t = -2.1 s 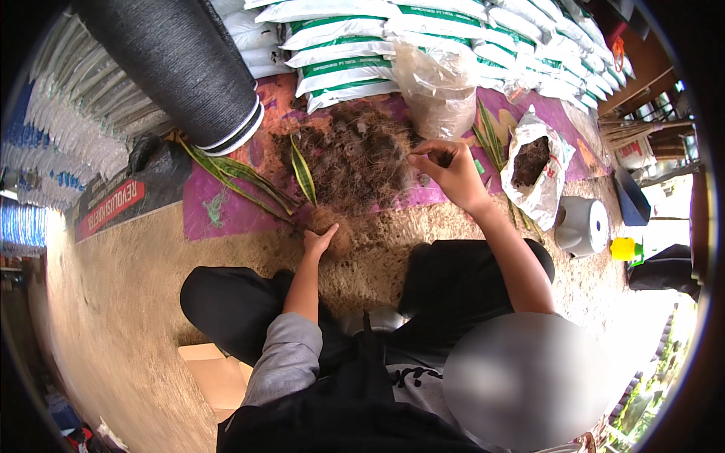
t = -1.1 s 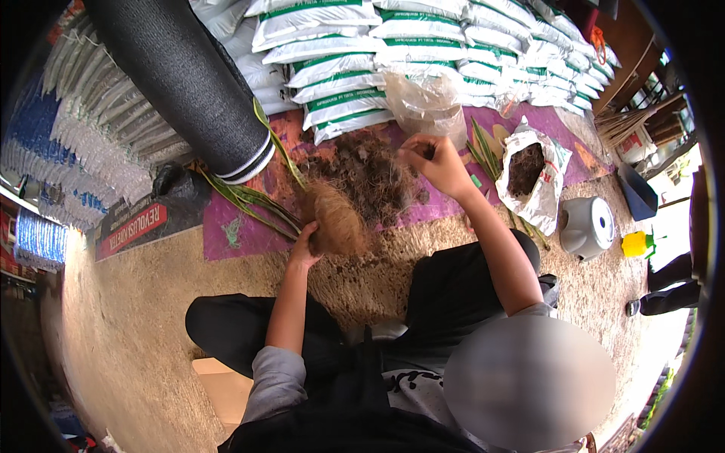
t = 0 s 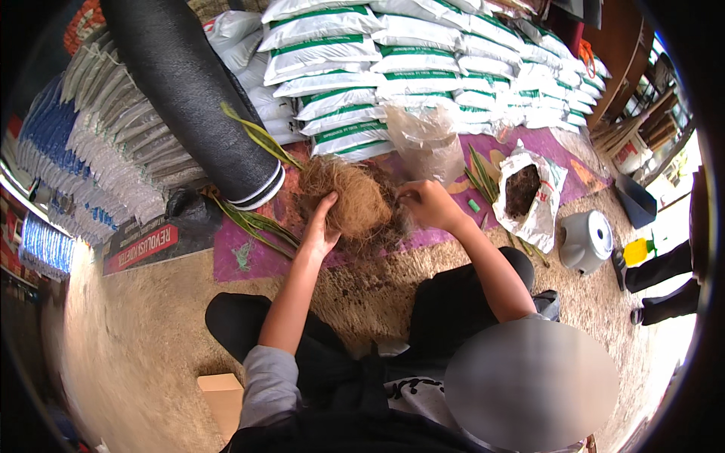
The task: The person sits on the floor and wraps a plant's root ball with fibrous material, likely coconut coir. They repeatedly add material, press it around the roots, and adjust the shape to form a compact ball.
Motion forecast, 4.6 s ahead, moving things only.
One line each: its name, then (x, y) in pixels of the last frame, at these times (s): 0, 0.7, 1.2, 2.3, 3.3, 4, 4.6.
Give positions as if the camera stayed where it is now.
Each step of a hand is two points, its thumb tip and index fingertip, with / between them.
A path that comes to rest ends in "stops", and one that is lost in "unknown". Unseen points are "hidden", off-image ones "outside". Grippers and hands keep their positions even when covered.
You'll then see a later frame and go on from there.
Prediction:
snake plant with coir-wrapped root ball: (347, 197) (319, 185) (312, 190) (321, 193) (298, 189) (296, 182) (296, 181)
thin wrapping thread: hidden hidden (303, 187) (314, 152) hidden hidden (298, 232)
left hand: (331, 194)/(339, 188) (311, 181)/(301, 175) (298, 190)/(300, 183) (324, 201)/(315, 186) (289, 200)/(294, 185) (298, 183)/(288, 174) (303, 182)/(288, 176)
right hand: (405, 200)/(403, 196) (361, 256)/(357, 256) (314, 172)/(308, 170) (326, 124)/(325, 119) (349, 193)/(346, 188) (324, 228)/(325, 228) (310, 240)/(304, 237)

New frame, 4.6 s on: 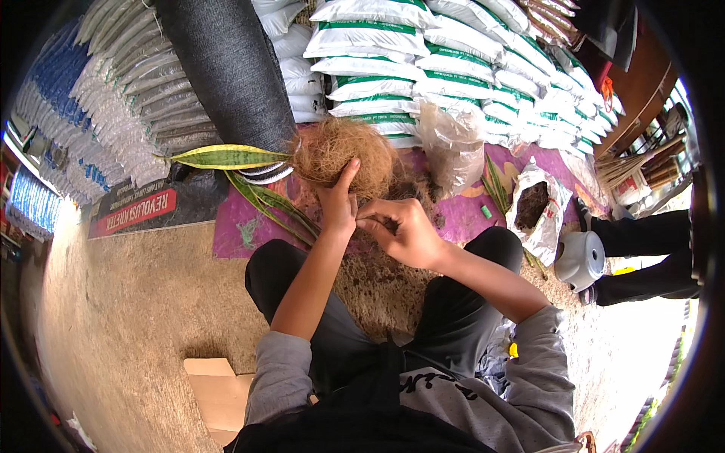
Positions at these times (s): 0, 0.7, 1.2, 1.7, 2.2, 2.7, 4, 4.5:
snake plant with coir-wrapped root ball: (343, 159) (372, 172) (380, 172) (386, 173) (378, 169) (357, 160) (373, 167) (390, 178)
thin wrapping thread: (356, 213) (389, 154) (393, 131) (396, 141) hidden hidden (393, 157) (410, 151)
left hand: (355, 161)/(331, 152) (382, 178)/(366, 164) (389, 187)/(375, 165) (388, 190)/(381, 171) (379, 180)/(370, 164) (358, 168)/(339, 153) (381, 177)/(361, 159) (384, 193)/(375, 170)
right hand: (367, 223)/(362, 218) (403, 137)/(400, 129) (406, 116)/(404, 115) (403, 124)/(404, 120) (400, 140)/(395, 136) (381, 186)/(374, 184) (420, 152)/(408, 146) (433, 138)/(426, 132)

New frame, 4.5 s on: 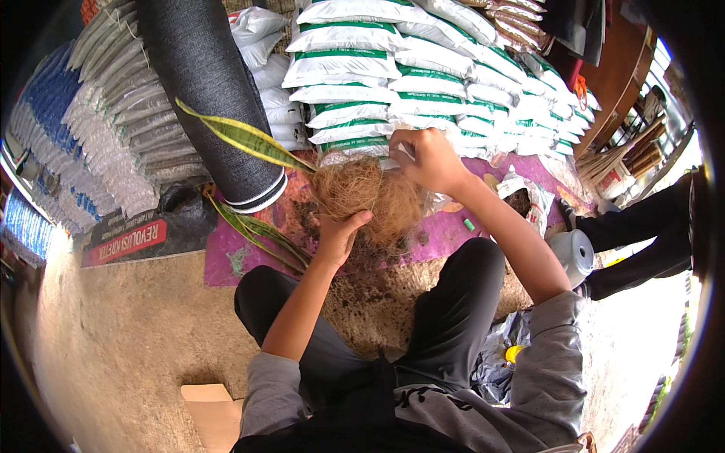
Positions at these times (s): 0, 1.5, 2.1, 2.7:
snake plant with coir-wrapped root ball: (366, 199) (339, 189) (315, 187) (322, 181)
left hand: (361, 214)/(352, 193) (321, 190)/(337, 186) (322, 184)/(300, 181) (335, 188)/(312, 174)
right hand: (402, 159)/(396, 154) (355, 231)/(357, 233) (358, 268)/(359, 270) (416, 204)/(414, 204)

